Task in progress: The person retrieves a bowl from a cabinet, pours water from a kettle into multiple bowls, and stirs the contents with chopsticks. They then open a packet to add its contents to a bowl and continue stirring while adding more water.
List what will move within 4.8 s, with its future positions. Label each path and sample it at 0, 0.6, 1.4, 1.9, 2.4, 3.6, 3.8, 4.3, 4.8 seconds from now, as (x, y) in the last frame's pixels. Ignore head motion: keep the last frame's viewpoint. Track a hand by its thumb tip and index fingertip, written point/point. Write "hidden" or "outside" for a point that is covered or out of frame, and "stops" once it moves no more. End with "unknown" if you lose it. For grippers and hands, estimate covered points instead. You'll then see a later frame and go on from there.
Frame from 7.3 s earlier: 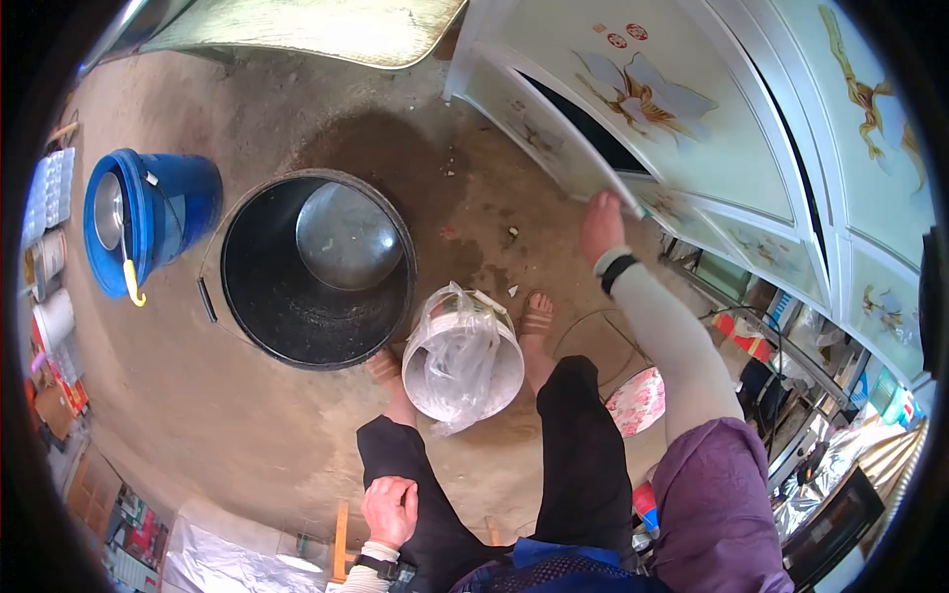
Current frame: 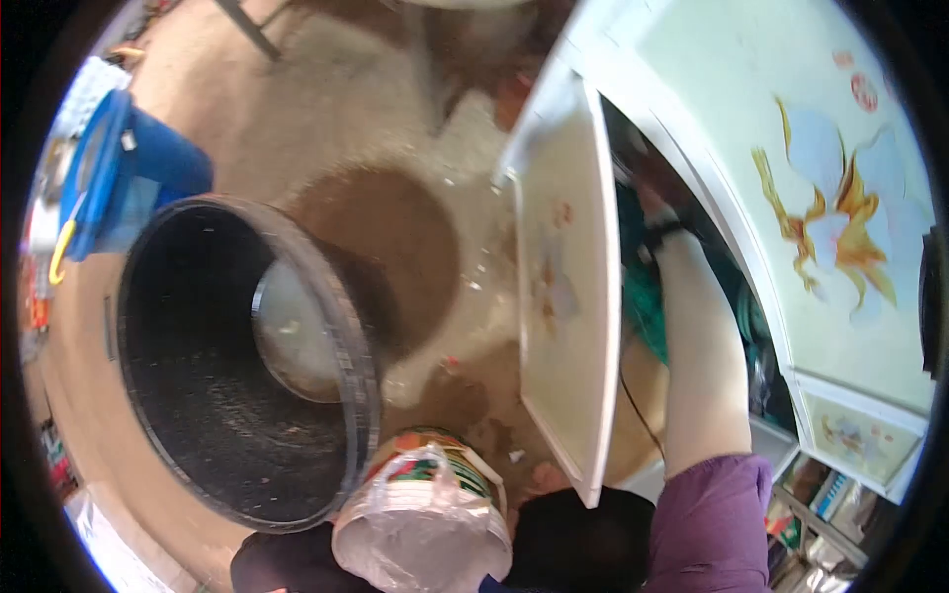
white floral cabinet door: (564, 289) (564, 289) (564, 289) (568, 298) (643, 256) (636, 266) (636, 266) (636, 266) hidden
white floral cabinet door: (764, 448) (764, 448) (764, 448) (739, 486) (745, 401) (745, 401) (745, 401) (745, 401) hidden
small white bowl: hidden (704, 339) outside (701, 552) (776, 457) outside hidden hidden hidden

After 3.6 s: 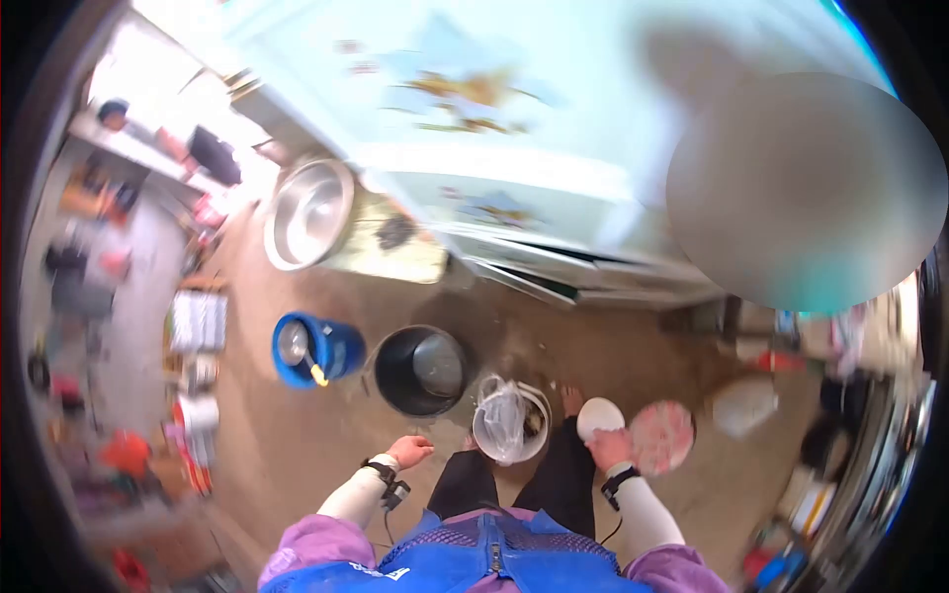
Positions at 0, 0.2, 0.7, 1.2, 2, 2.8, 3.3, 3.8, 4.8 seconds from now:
small white bowl: (601, 421) (536, 412) (453, 563) outside outside outside outside outside outside
left hand: (433, 451)/(432, 448) (428, 478)/(430, 475) (452, 573)/(467, 569) outside outside outside outside outside outside
right hand: (588, 446)/(595, 440) (544, 443)/(550, 435) (487, 575)/(480, 573) outside (364, 587)/(362, 581) outside outside outside outside

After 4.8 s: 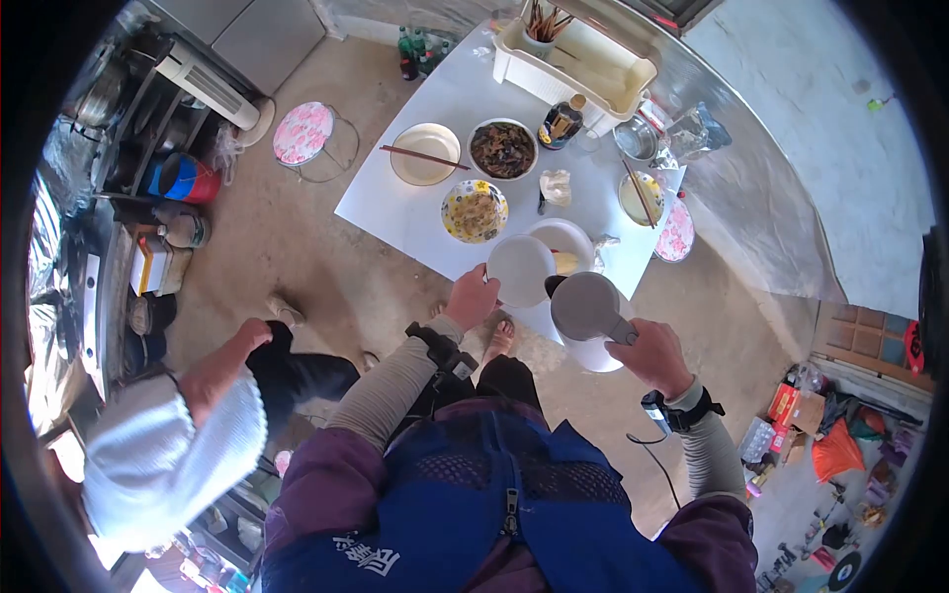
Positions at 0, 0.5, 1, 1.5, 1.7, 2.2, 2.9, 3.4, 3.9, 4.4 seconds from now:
small white bowl: (520, 271) (520, 272) (525, 272) (529, 276) (530, 277) (531, 276) (540, 276) (540, 276) (501, 266) (464, 268)
white kettle with grey lid: (589, 317) (590, 319) (594, 319) (599, 324) (599, 323) (601, 321) (602, 321) (609, 322) (628, 321) (625, 299)
left hand: (495, 279)/(497, 276) (495, 282)/(497, 279) (501, 282)/(502, 277) (504, 285)/(505, 280) (504, 286)/(505, 282) (507, 285)/(508, 280) (516, 286)/(515, 280) (514, 285)/(514, 279) (481, 276)/(482, 273) (450, 279)/(451, 278)
right hand: (615, 345)/(631, 346) (612, 342)/(630, 342) (618, 340)/(635, 341) (621, 345)/(640, 346) (621, 343)/(642, 345) (622, 339)/(641, 342) (624, 342)/(641, 345) (637, 354)/(647, 350) (642, 347)/(643, 345) (631, 322)/(631, 321)

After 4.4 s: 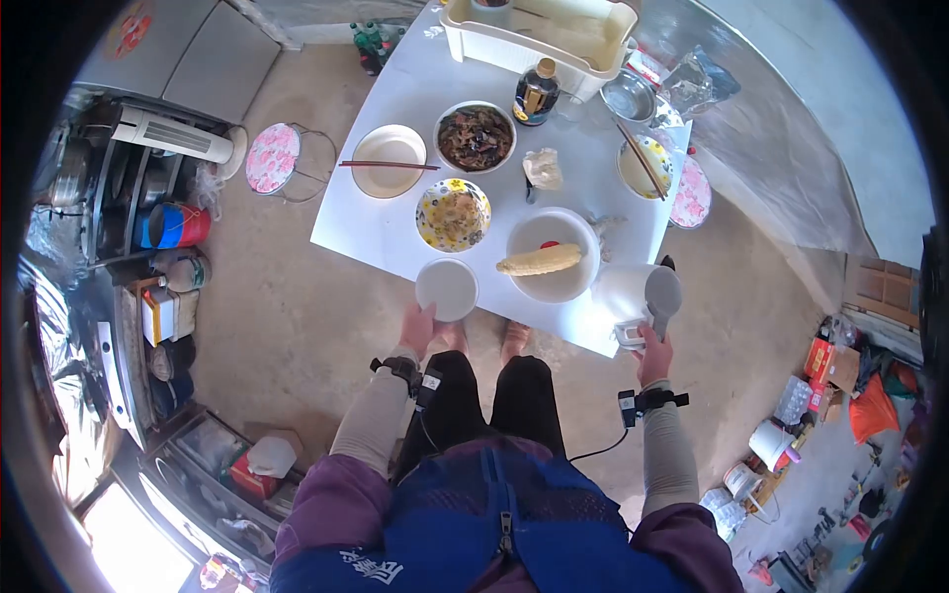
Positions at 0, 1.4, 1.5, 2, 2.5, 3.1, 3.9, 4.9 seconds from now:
small white bowl: (445, 291) (479, 273) stops
pair of brown chopsticks: (642, 162) (642, 162) (642, 162) (642, 162) (642, 162) (664, 139) (664, 137) (653, 161)
yellow floral bowl with pale liquid: (645, 166) (645, 166) (645, 166) (645, 166) (645, 166) (644, 166) (648, 162) (592, 170)
empty yellow floral bowl: hidden hidden hidden hidden hidden hidden (665, 187) (641, 168)
left hand: (433, 302)/(437, 298) (441, 309)/(441, 314) (433, 330)/(433, 335) (524, 395)/(525, 395) (608, 252)/(603, 256) (624, 175)/(610, 174) (629, 175)/(623, 178) (574, 190)/(568, 189)
right hand: (645, 325)/(646, 322) (672, 380)/(666, 382) (685, 368)/(679, 370) (751, 265)/(745, 265) (676, 167)/(681, 168) (674, 157)/(677, 158) (675, 160)/(676, 161) (663, 180)/(668, 182)

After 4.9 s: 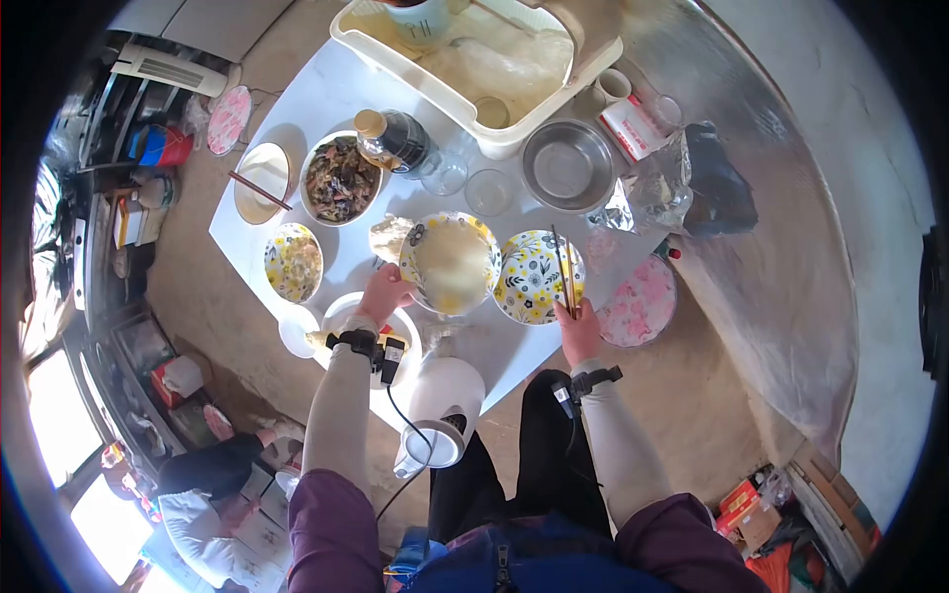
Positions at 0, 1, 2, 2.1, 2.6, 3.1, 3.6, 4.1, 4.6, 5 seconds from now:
pair of brown chopsticks: (564, 273) (628, 294) (506, 419) (500, 456) (362, 496) (359, 507) (340, 503) (266, 449) (252, 401) (248, 317)
empty yellow floral bowl: (538, 277) (558, 325) (521, 359) (476, 375) (296, 461) (297, 484) (290, 478) (241, 415) (234, 355) (251, 278)
small beige packet: hidden hidden hidden hidden hidden hidden (680, 199) (570, 458) (394, 545) (295, 492)
left hand: (413, 283)/(410, 279) (482, 337)/(486, 327) (471, 400)/(482, 376) (429, 419)/(442, 393) (322, 510)/(310, 492) (310, 518)/(310, 503) (296, 510)/(301, 493) (232, 436)/(244, 431) (219, 372)/(228, 371) (234, 287)/(242, 291)
right hand: (558, 306)/(570, 309) (609, 343)/(607, 337) (740, 252)/(725, 246) (721, 180)/(712, 178) (623, 195)/(627, 192) (631, 198)/(634, 193) (669, 174)/(673, 165) (593, 464)/(596, 465) (394, 547)/(408, 547) (295, 484)/(304, 488)

